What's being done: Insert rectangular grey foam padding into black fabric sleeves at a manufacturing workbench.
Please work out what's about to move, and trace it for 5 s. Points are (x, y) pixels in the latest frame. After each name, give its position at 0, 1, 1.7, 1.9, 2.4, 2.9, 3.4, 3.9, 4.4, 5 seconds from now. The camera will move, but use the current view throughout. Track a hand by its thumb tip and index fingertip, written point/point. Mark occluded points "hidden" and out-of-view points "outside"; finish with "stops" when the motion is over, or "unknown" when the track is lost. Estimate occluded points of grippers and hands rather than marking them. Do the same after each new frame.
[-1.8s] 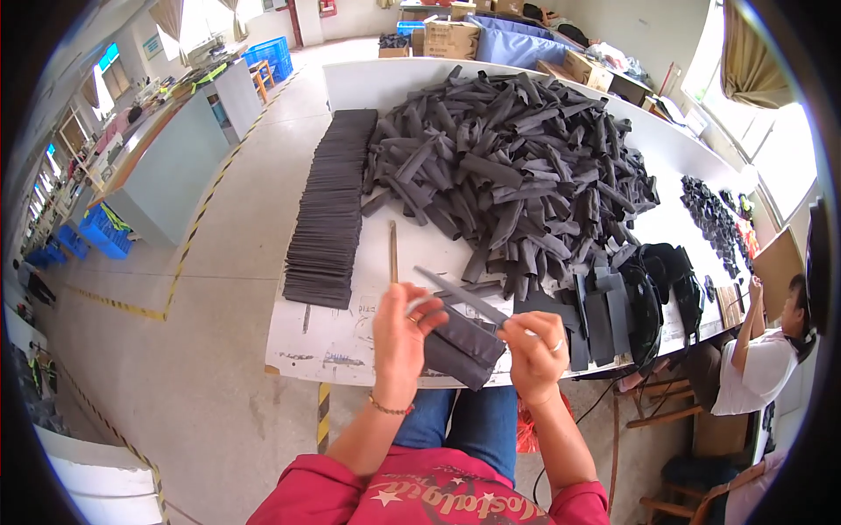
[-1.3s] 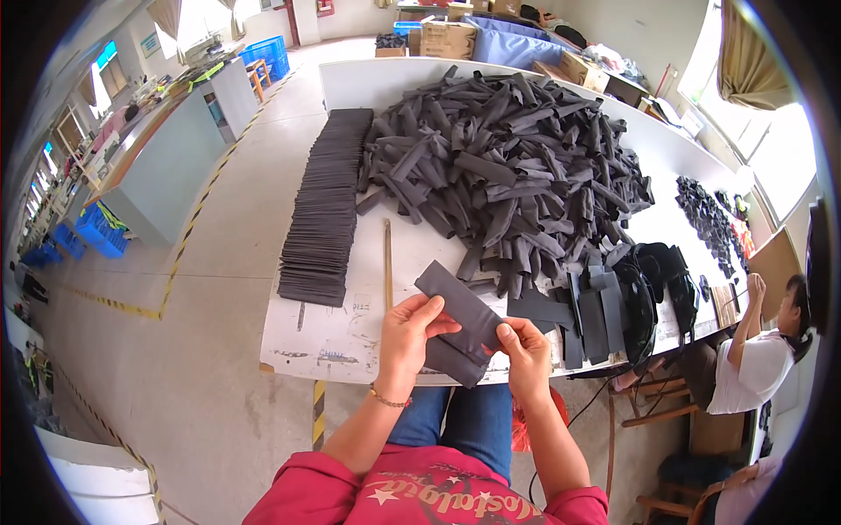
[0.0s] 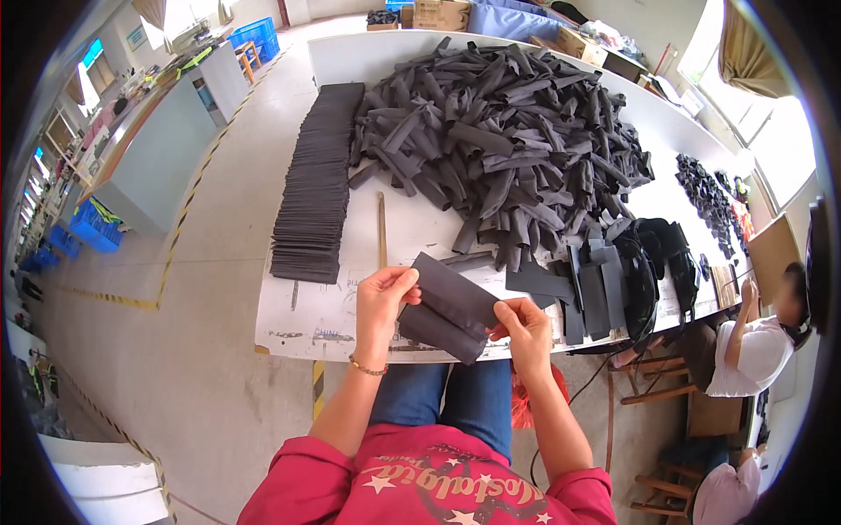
black fabric sleeve: (456, 293) (472, 307) (472, 307) (472, 307) (472, 307) (472, 307) (472, 307) (472, 307) hidden hidden
black fabric sleeve: (468, 260) (468, 260) (490, 225) (460, 223) (429, 250) (431, 250) (450, 263) (458, 267) (432, 263) (413, 272)
rectangular grey foam padding: hidden (532, 283) (533, 287) (540, 280) (501, 303) (480, 313) (488, 308) (505, 305) (480, 318) (479, 312)
left hand: (413, 271)/(416, 272) (435, 244)/(431, 241) (448, 234)/(446, 231) (434, 219)/(427, 219) (415, 244)/(426, 243) (424, 249)/(436, 242) (443, 261)/(448, 253) (453, 269)/(455, 254) (466, 276)/(481, 270) (445, 272)/(463, 265)
right hand: (499, 306)/(496, 308) (541, 299)/(544, 285) (539, 300)/(540, 286) (553, 285)/(551, 263) (486, 323)/(508, 314) (483, 333)/(497, 303) (496, 321)/(500, 307) (504, 315)/(509, 300) (476, 328)/(490, 305) (481, 333)/(495, 320)

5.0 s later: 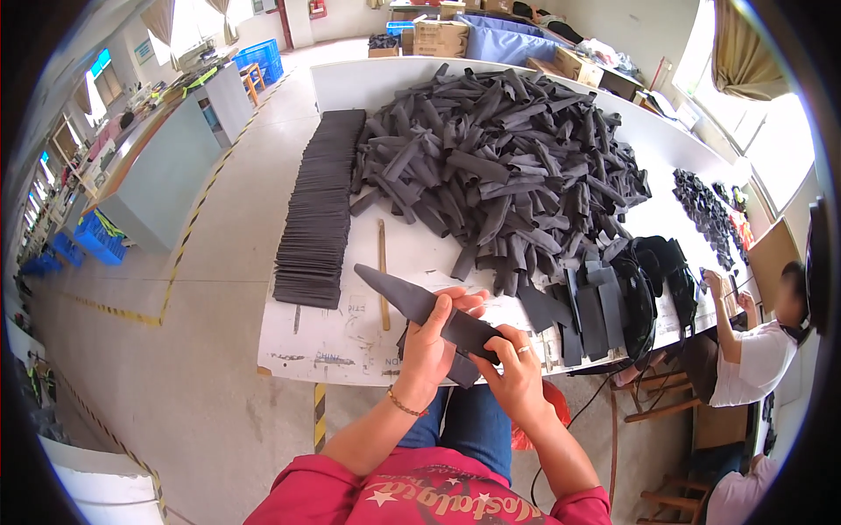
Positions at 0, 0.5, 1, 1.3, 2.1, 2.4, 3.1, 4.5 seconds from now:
black fabric sleeve: (409, 299) (415, 309) (419, 309) (424, 316) (421, 317) (404, 308) (425, 322) (438, 349)
left hand: (443, 298)/(460, 291) (452, 309)/(470, 303) (420, 287)/(438, 276) (435, 301)/(455, 291) (427, 299)/(449, 287) (403, 289)/(426, 272) (392, 291)/(405, 283) (409, 333)/(409, 334)
right hand: (478, 357)/(492, 344) (463, 351)/(470, 343) (484, 358)/(491, 349) (475, 357)/(484, 351) (466, 345)/(476, 338) (498, 325)/(492, 324) (465, 347)/(468, 338) (473, 363)/(473, 356)

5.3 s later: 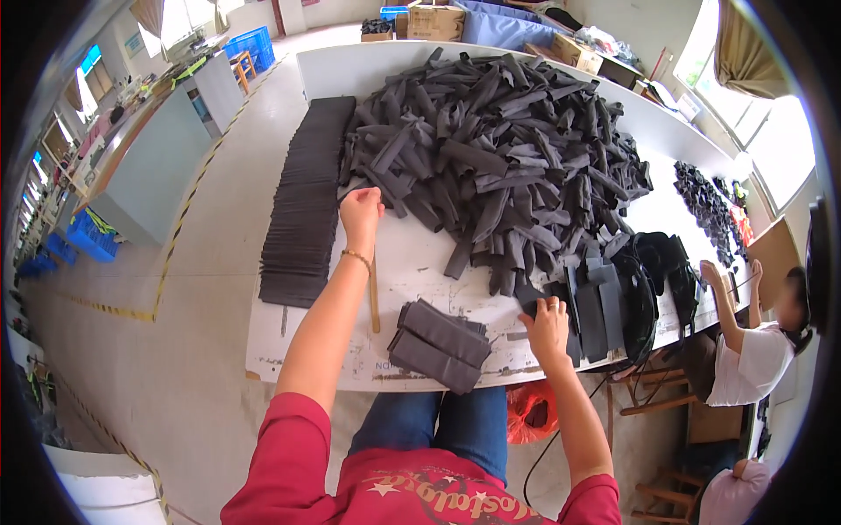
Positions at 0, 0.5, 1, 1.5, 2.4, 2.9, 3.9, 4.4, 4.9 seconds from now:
black fabric sleeve: hidden hidden (413, 226) (423, 271) (434, 293) (443, 296) (416, 303) (403, 300) (409, 308)
rectangular grey foam padding: (532, 302) (531, 302) (548, 307) (502, 344) (495, 338) (511, 333) (466, 352) stops
left hand: (378, 189)/(378, 192) (385, 153)/(382, 153) (414, 232)/(410, 228) (436, 273)/(436, 269) (457, 294)/(450, 283) (456, 293)/(455, 283) (457, 305)/(473, 305) (438, 298)/(458, 299) (443, 309)/(468, 311)
right hand: (523, 317)/(541, 304) (530, 325)/(534, 319) (555, 326)/(559, 307) (495, 355)/(510, 326) (512, 342)/(510, 332) (517, 341)/(513, 329) (466, 347)/(474, 331) (471, 362)/(480, 353) (464, 354)/(466, 347)

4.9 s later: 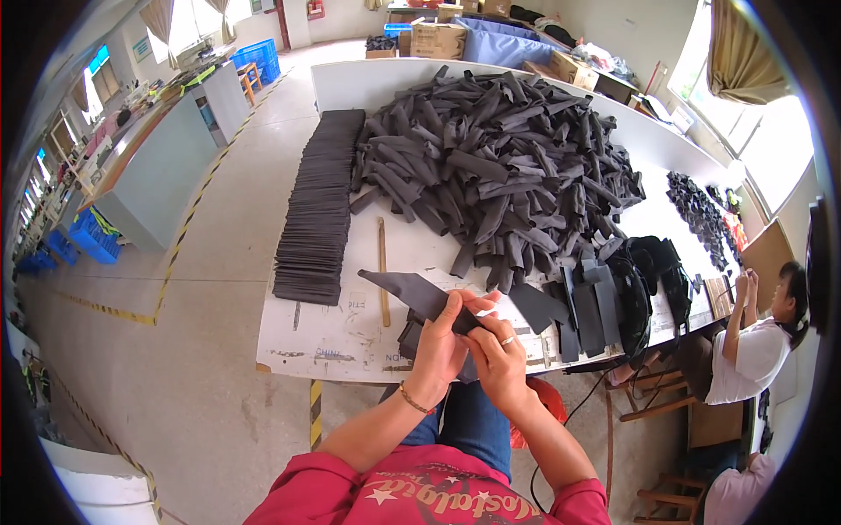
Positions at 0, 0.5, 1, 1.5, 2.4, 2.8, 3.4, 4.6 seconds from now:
black fabric sleeve: (420, 295) (425, 299) (434, 303) (434, 305) (465, 339) (430, 320) (421, 309) (420, 311)
rectangular grey foam padding: (473, 324) (476, 331) (487, 333) hidden hidden hidden hidden hidden
left hand: (452, 295)/(474, 298) (444, 287)/(464, 286) (441, 282)/(463, 278) (444, 285)/(466, 287) (481, 359)/(496, 368) (441, 304)/(466, 307) (428, 291)/(450, 291) (413, 276)/(423, 283)
right hand: (471, 339)/(473, 332) (478, 352)/(482, 338) (483, 347)/(487, 340) (491, 346)/(495, 336) (482, 333)/(489, 287) (471, 372)/(495, 348) (468, 355)/(470, 349) (467, 359)/(469, 352)

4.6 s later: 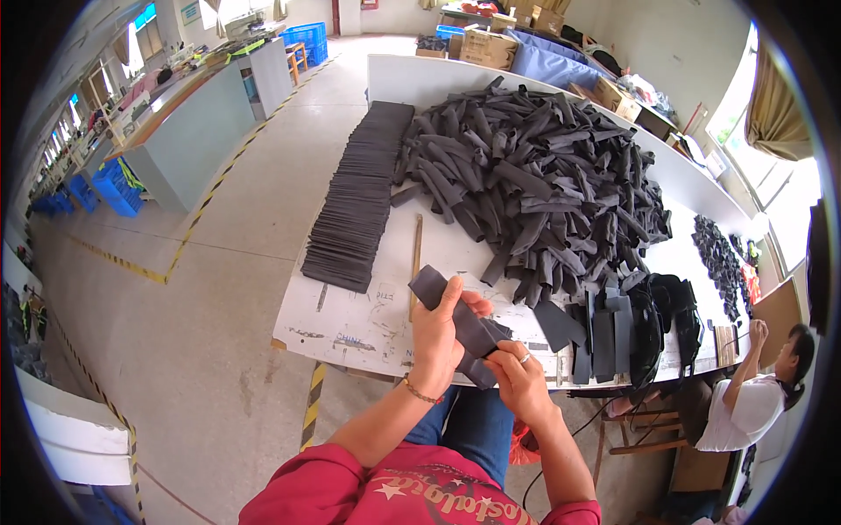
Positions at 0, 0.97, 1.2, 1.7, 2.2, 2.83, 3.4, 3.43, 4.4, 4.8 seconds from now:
black fabric sleeve: (453, 311) (463, 318) (463, 319) (462, 322) (462, 322) (456, 313) (470, 318) (477, 314) (483, 319) (479, 330)
left hand: (453, 275)/(461, 285) (454, 278)/(470, 282) (454, 281)/(470, 288) (450, 286)/(468, 289) (448, 287)/(466, 291) (425, 276)/(443, 273) (413, 269)/(433, 268) (404, 269)/(423, 267) (446, 294)/(446, 295) (447, 319)/(435, 314)
right hand: (490, 365)/(494, 358) (499, 365)/(503, 360) (500, 362)/(504, 359) (499, 362)/(502, 359) (496, 361)/(499, 356) (492, 343)/(500, 346) (505, 345)/(510, 343) (511, 345)/(518, 342) (522, 338)/(521, 335) (513, 349)/(517, 346)

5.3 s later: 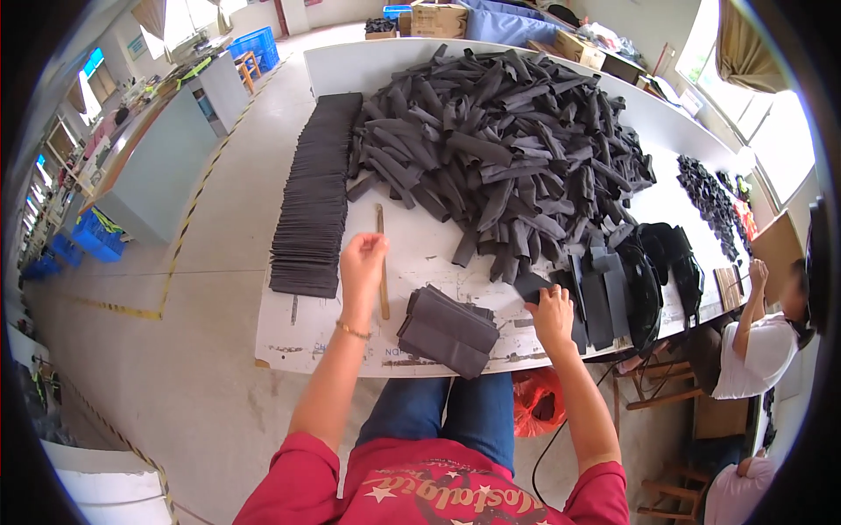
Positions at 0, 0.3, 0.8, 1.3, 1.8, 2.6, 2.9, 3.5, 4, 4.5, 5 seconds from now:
black fabric sleeve: (385, 175) (385, 175) (396, 179) (461, 240) (463, 253) (459, 277) (457, 277) (441, 276) (429, 288) (410, 283) (412, 292)
rectangular grey foam padding: (535, 289) (532, 289) (548, 274) (547, 286) (557, 306) (541, 314) (539, 315) (513, 334) (486, 334) (476, 334) (463, 333)
left hand: (388, 239)/(385, 240) (387, 171)/(385, 180) (400, 181)/(401, 182) (456, 243)/(465, 239) (467, 249)/(470, 242) (461, 275)/(467, 259) (462, 278)/(463, 261) (472, 285)/(475, 264) (466, 295)/(481, 292) (449, 286)/(468, 284) (453, 300)/(472, 297)
right hand: (531, 304)/(544, 294) (534, 313)/(537, 310) (556, 303)/(555, 288) (549, 306)/(556, 292) (529, 331)/(545, 295) (536, 323)/(536, 307) (541, 326)/(539, 309) (500, 337)/(512, 311) (479, 336)/(488, 311) (480, 350)/(492, 343) (467, 342)/(473, 330)

